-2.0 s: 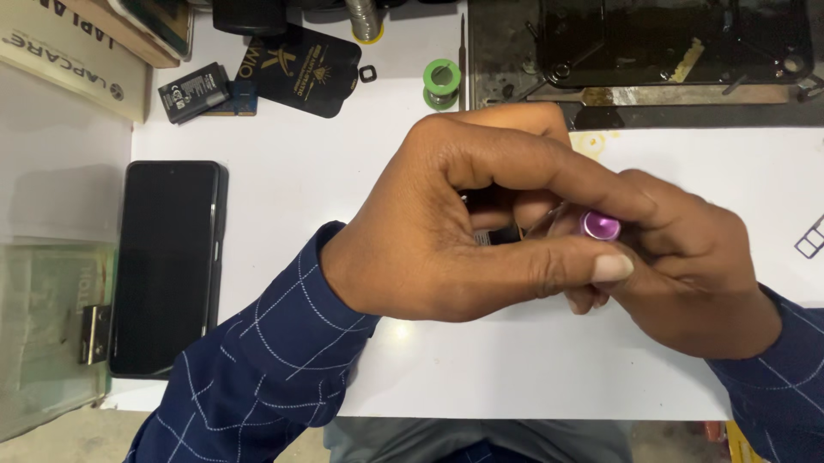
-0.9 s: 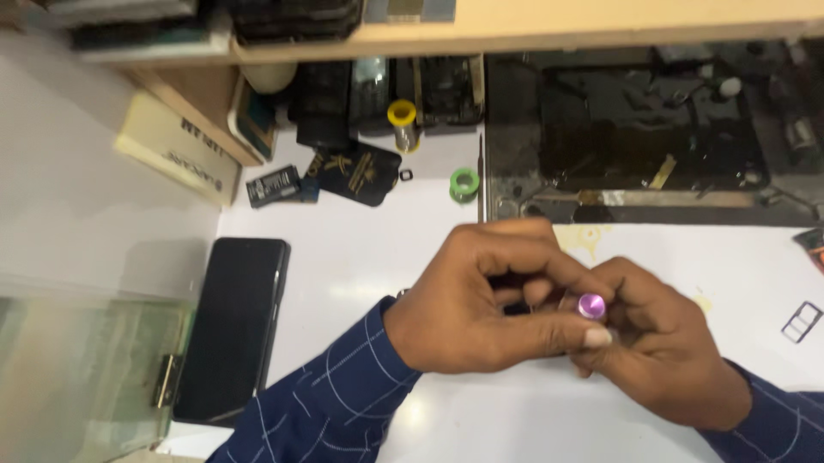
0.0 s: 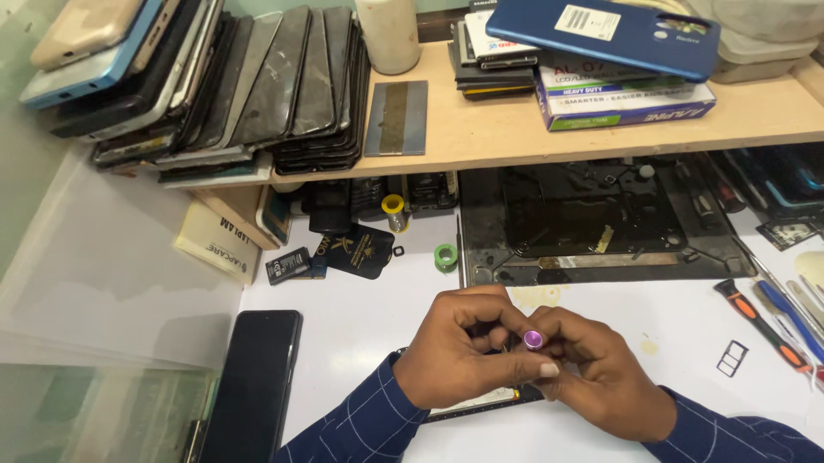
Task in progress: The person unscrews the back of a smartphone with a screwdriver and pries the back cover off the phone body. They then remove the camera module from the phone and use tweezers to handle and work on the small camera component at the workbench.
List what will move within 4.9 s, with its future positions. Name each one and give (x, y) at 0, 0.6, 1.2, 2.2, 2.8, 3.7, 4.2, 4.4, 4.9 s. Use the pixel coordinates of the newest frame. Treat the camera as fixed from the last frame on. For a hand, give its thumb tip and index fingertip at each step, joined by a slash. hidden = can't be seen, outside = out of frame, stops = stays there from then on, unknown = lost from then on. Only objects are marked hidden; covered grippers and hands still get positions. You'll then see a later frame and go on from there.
purple precision screwdriver: (532, 341) (542, 345) (534, 348) (542, 353) (551, 347) (550, 341) (543, 340) (551, 331) (558, 333)
opened smartphone with exposed battery: (466, 381) (466, 381) (466, 381) (466, 381) (466, 381) (466, 381) (480, 370) (478, 355) (474, 356)
left hand: (545, 371)/(536, 344) (550, 372)/(545, 350) (541, 373)/(529, 355) (366, 336)/(284, 249) (408, 382)/(353, 302) (536, 372)/(528, 322) (498, 419)/(503, 323) (493, 396)/(497, 312) (499, 391)/(503, 330)
right hand: (535, 373)/(523, 351) (536, 379)/(529, 354) (533, 386)/(528, 354) (534, 374)/(528, 369) (543, 373)/(534, 363) (543, 368)/(534, 354) (551, 349)/(526, 349) (558, 340)/(535, 342) (547, 354)/(521, 332)

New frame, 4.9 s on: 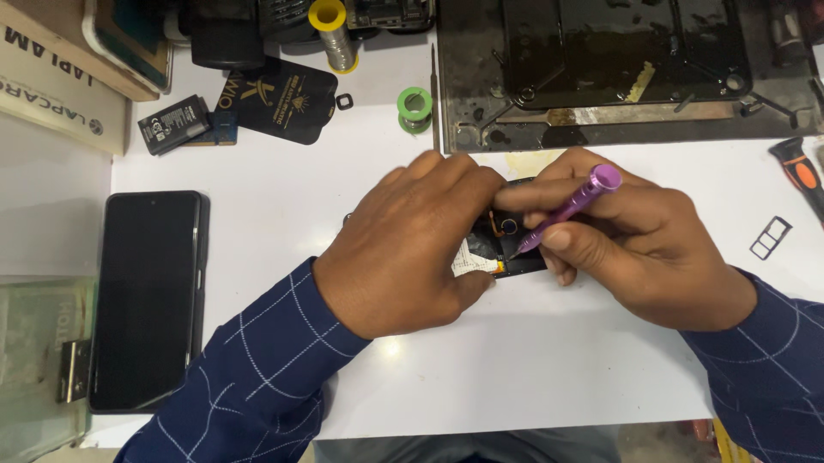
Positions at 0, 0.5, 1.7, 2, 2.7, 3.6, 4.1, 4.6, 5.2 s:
purple precision screwdriver: (568, 208) (574, 204) (589, 174) (556, 250) (512, 274) (593, 163) (593, 211) (589, 211) (587, 224)
left hand: (482, 282)/(493, 206) (474, 272)/(495, 217) (475, 270)/(495, 216) (463, 270)/(468, 202) (459, 277)/(463, 200) (454, 271)/(460, 195) (467, 276)/(464, 200) stops
right hand: (550, 236)/(516, 207) (554, 226)/(554, 200) (577, 196)/(562, 183) (531, 268)/(521, 245) (531, 284)/(520, 250) (568, 165)/(555, 183) (572, 220)/(554, 218) (568, 226)/(548, 223) (555, 244)/(535, 226)

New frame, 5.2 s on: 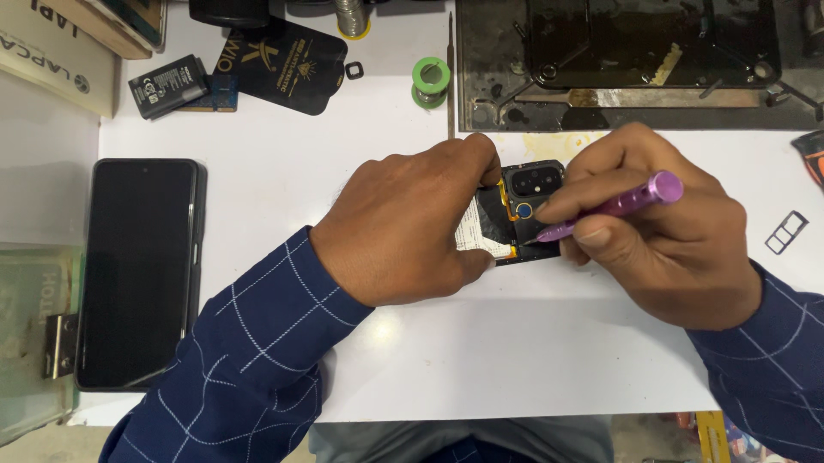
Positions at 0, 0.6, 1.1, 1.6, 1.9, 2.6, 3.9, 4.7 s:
purple precision screwdriver: (610, 211) (593, 196) (602, 190) (604, 189) (610, 188) (644, 175) (673, 147) (661, 147)
left hand: (480, 262)/(479, 182) (478, 263)/(476, 184) (480, 263)/(479, 181) (480, 261)/(482, 179) (482, 262)/(482, 178) (511, 262)/(514, 207) (529, 227)/(534, 220) (485, 97)/(482, 97)
right hand: (577, 230)/(555, 212) (592, 212)/(589, 181) (621, 198)/(591, 182) (623, 199)/(592, 186) (608, 202)/(598, 171) (664, 177)/(627, 154) (683, 136)/(649, 136) (664, 137)/(641, 144)

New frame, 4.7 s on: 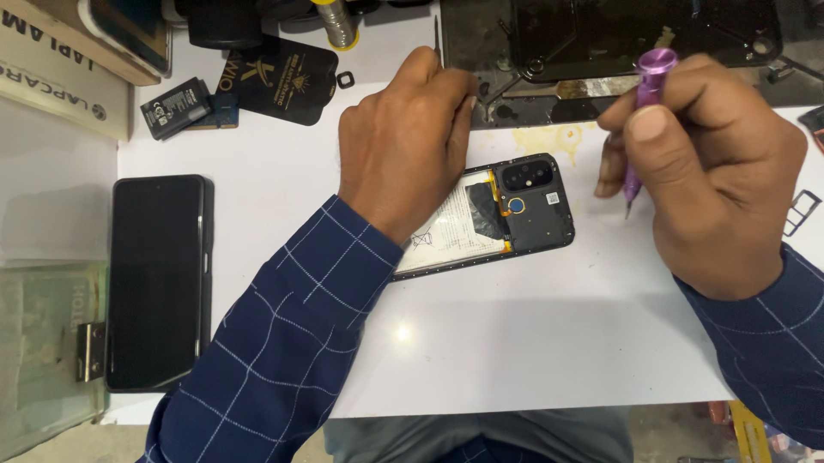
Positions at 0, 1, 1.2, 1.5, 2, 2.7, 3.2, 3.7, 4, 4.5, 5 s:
purple precision screwdriver: (642, 131) (652, 121) (670, 110) (677, 104) (770, 59) (757, 58) (736, 69) (691, 127) (711, 109) (714, 95) (599, 192)
opened smartphone with exposed battery: (460, 221) (485, 265) (486, 265) (486, 268) (504, 215) (485, 199) (492, 244) (475, 257) stops
left hand: (470, 94)/(467, 95) (511, 254)/(491, 218) (514, 285)/(482, 230) (523, 336)/(497, 235) (537, 218)/(523, 179) (438, 125)/(562, 191) (521, 293)/(505, 204) (511, 309)/(496, 222) (506, 315)/(503, 212) (505, 313)/(499, 217) (506, 312)/(495, 210)
right hand: (642, 121)/(624, 130) (646, 121)/(673, 98) (665, 105)/(690, 89) (670, 96)/(696, 87) (798, 50)/(780, 52) outside/(778, 52) (805, 64)/(765, 53) (672, 119)/(717, 105) (713, 100)/(731, 95) (723, 94)/(743, 93) (575, 204)/(602, 164)

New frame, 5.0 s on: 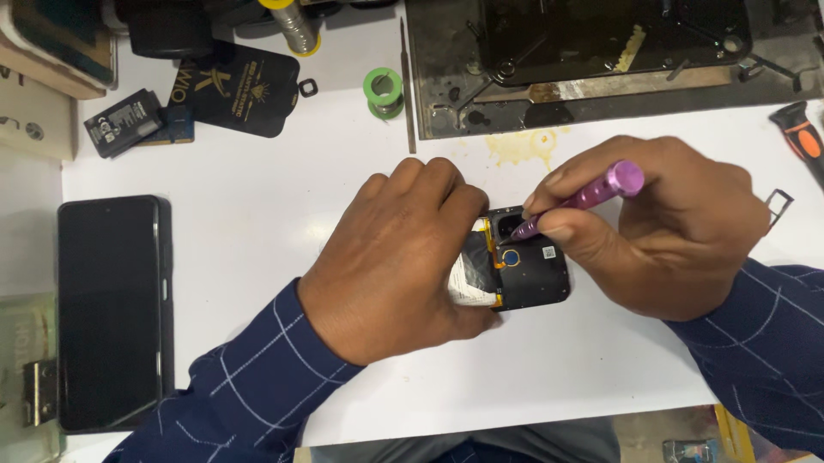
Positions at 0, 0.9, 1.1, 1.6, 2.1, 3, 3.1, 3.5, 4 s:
purple precision screwdriver: (573, 203) (556, 222) (543, 233) (552, 218) (534, 217) (540, 221) (539, 217) (544, 211) (546, 204)
left hand: (486, 324)/(471, 220) (497, 249)/(508, 211) (513, 267)/(515, 232) (523, 256)/(503, 235) (523, 259)/(514, 228) (534, 261)/(508, 228) (534, 258)/(512, 223) (529, 249)/(515, 217) (521, 244)/(524, 210)
right hand: (549, 216)/(575, 174) (526, 249)/(532, 214) (515, 266)/(500, 229) (529, 251)/(559, 202) (528, 257)/(500, 215) (519, 257)/(529, 214) (523, 247)/(523, 214) (530, 250)/(521, 191) (552, 223)/(518, 200)

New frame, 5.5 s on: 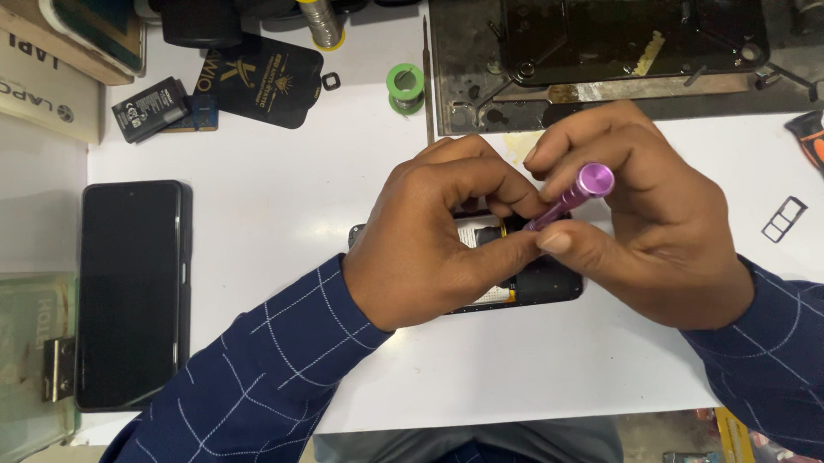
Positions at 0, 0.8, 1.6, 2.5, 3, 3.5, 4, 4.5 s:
purple precision screwdriver: (564, 203) (610, 164) (625, 148) (684, 107) (657, 105) (640, 161) (574, 215) (591, 188)
left hand: (539, 243)/(535, 213) (496, 248)/(511, 221) (458, 117)/(460, 109) (524, 295)/(498, 217) (510, 320)/(487, 223) (518, 311)/(490, 208) stops
right hand: (542, 239)/(548, 192) (606, 177)/(588, 152) (629, 156)/(615, 140) (687, 98)/(717, 91) (656, 91)/(690, 93) (612, 174)/(580, 171) (573, 225)/(533, 208) (571, 203)/(546, 189)

